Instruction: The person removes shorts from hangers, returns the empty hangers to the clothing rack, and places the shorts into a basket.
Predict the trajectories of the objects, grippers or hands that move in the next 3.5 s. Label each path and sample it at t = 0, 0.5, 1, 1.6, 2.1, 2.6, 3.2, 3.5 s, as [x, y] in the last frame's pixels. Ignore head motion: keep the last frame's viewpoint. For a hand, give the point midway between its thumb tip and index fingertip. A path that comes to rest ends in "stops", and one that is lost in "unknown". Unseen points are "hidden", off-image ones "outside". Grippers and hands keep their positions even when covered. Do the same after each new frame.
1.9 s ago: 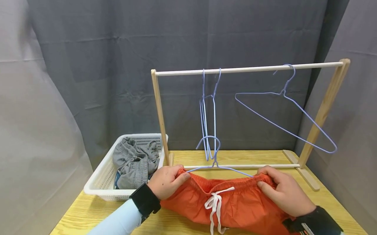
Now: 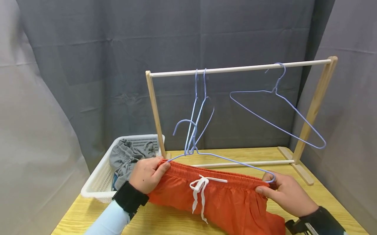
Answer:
orange shorts with white drawstring: [214, 198] [214, 202] [215, 204] [214, 206] [212, 207] [210, 205] [205, 201] [201, 200]
blue wire hanger: [200, 163] [201, 164] [202, 166] [201, 168] [203, 169] [205, 168] [213, 164] [216, 162]
left hand: [173, 166] [176, 167] [177, 167] [177, 167] [178, 169] [178, 166] [172, 162] [165, 159]
right hand: [265, 188] [257, 185] [255, 184] [259, 176] [259, 181] [263, 178] [269, 177] [273, 176]

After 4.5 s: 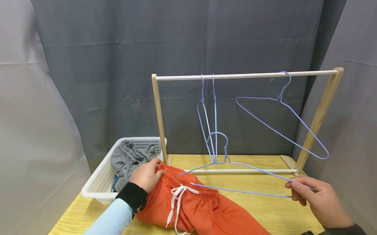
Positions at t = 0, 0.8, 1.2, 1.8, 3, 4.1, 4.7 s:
blue wire hanger: [230, 173] [238, 175] [245, 174] [258, 170] [282, 127] [256, 110] [252, 117]
right hand: [292, 184] [301, 184] [307, 185] [329, 181] [336, 161] [290, 134] [285, 141]

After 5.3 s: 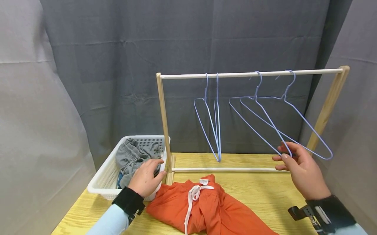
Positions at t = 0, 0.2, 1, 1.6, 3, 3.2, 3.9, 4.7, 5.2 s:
left hand: [171, 165] [171, 166] [158, 167] [132, 167] [125, 170] stops
right hand: [284, 148] [283, 153] [268, 166] [265, 170] [235, 177] [227, 176] [203, 185] [187, 201] [186, 206]

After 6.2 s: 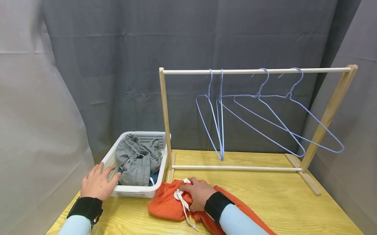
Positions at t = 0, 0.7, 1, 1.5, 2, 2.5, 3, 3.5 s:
orange shorts with white drawstring: [199, 206] [197, 204] [197, 204] [193, 205] [193, 207] [188, 201] [176, 183] [156, 152]
right hand: [190, 198] [192, 190] [193, 188] [196, 186] [195, 181] [187, 171] [179, 154] [168, 119]

